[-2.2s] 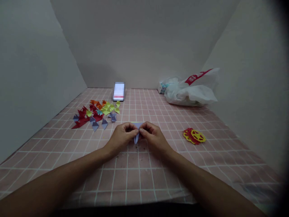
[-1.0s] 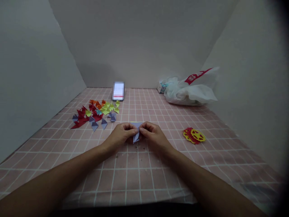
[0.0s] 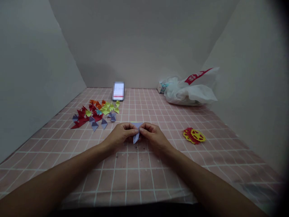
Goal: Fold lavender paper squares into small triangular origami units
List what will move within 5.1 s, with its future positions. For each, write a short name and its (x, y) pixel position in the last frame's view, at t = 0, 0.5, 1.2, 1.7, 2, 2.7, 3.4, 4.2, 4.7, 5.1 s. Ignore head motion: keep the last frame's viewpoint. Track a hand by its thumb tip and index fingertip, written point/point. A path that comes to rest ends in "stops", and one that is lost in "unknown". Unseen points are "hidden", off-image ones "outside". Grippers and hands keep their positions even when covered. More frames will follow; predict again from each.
folded lavender origami paper: (137, 134) (137, 135) (137, 134) (134, 130) (133, 131) (136, 128) (138, 128) (140, 128) (140, 129) (140, 130)
left hand: (140, 131)/(137, 133) (140, 132)/(137, 133) (140, 132)/(138, 134) (133, 124)/(132, 125) (133, 125)/(131, 126) (133, 127)/(135, 125) (138, 125)/(135, 128) (140, 127)/(136, 127) (140, 130)/(138, 127) (141, 132)/(139, 129)
right hand: (138, 128)/(139, 133) (139, 131)/(141, 135) (139, 129)/(140, 134) (138, 128)/(139, 132) (133, 132)/(137, 140) (138, 131)/(140, 137) (142, 127)/(145, 131) stops

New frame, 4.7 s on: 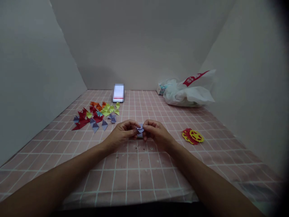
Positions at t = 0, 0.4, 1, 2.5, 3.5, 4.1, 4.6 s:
left hand: (140, 131)/(138, 128) (141, 133)/(138, 130) (138, 129)/(136, 128) (141, 131)/(138, 129) (138, 128)/(136, 134) stops
right hand: (142, 126)/(145, 130) (141, 126)/(144, 130) (139, 130)/(140, 127) (141, 125)/(143, 128) (146, 120)/(143, 130) (141, 126)/(144, 135) (141, 127)/(144, 134)

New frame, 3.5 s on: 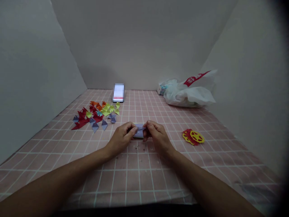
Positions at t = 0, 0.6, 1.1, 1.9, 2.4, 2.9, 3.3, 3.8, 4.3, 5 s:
left hand: (138, 128)/(136, 134) (139, 129)/(136, 135) (142, 130)/(137, 135) (138, 128)/(137, 127) (137, 126)/(136, 131) (137, 129)/(137, 127) (138, 131)/(139, 129) (138, 131)/(137, 132) (138, 131)/(135, 132) (137, 125)/(134, 123)
right hand: (147, 121)/(144, 130) (141, 126)/(144, 135) (141, 127)/(144, 134) (142, 125)/(144, 131) (141, 127)/(144, 132) (142, 126)/(144, 131) (141, 126)/(143, 132) stops

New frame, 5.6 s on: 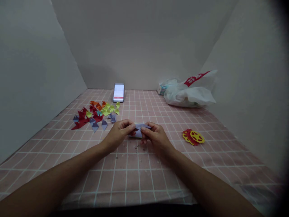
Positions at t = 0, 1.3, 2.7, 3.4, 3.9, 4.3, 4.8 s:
folded lavender origami paper: (140, 128) (139, 131) (138, 130) (140, 126) (137, 130) (139, 130) (139, 137)
left hand: (137, 125)/(134, 129) (141, 130)/(136, 135) (140, 129)/(134, 135) (135, 121)/(133, 127) (138, 128)/(135, 131) (139, 130)/(136, 134) (140, 136)/(137, 139)
right hand: (140, 128)/(143, 132) (139, 129)/(142, 136) (140, 127)/(143, 134) (145, 122)/(148, 129) (139, 128)/(139, 131) stops

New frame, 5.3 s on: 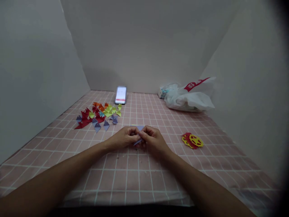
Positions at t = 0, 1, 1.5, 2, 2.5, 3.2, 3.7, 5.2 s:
folded lavender origami paper: (139, 140) (141, 132) (139, 130) (139, 130) (139, 132) (140, 130) (140, 130) (137, 130)
left hand: (144, 136)/(140, 139) (140, 131)/(135, 135) (140, 128)/(137, 131) (139, 126)/(135, 131) (139, 129)/(139, 126) (139, 129)/(136, 126) (142, 135)/(141, 133) (139, 132)/(136, 131)
right hand: (138, 131)/(142, 136) (142, 128)/(146, 134) (142, 128)/(144, 132) (142, 129)/(142, 136) (140, 131)/(141, 134) (142, 132)/(142, 125) (142, 131)/(144, 126) (137, 135)/(140, 132)

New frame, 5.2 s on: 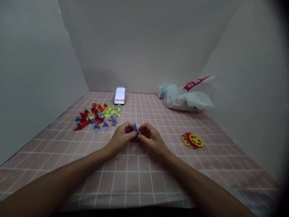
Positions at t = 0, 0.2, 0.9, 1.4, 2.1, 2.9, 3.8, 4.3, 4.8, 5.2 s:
left hand: (139, 132)/(135, 132) (138, 133)/(136, 123) (139, 133)/(136, 135) (140, 133)/(137, 131) (138, 129)/(137, 130) (140, 132)/(136, 133) (141, 130)/(139, 133) (141, 131)/(136, 133) stops
right hand: (137, 136)/(139, 132) (139, 135)/(140, 133) (139, 134)/(142, 136) (139, 134)/(141, 131) (140, 134)/(139, 134) (140, 131)/(141, 133) stops

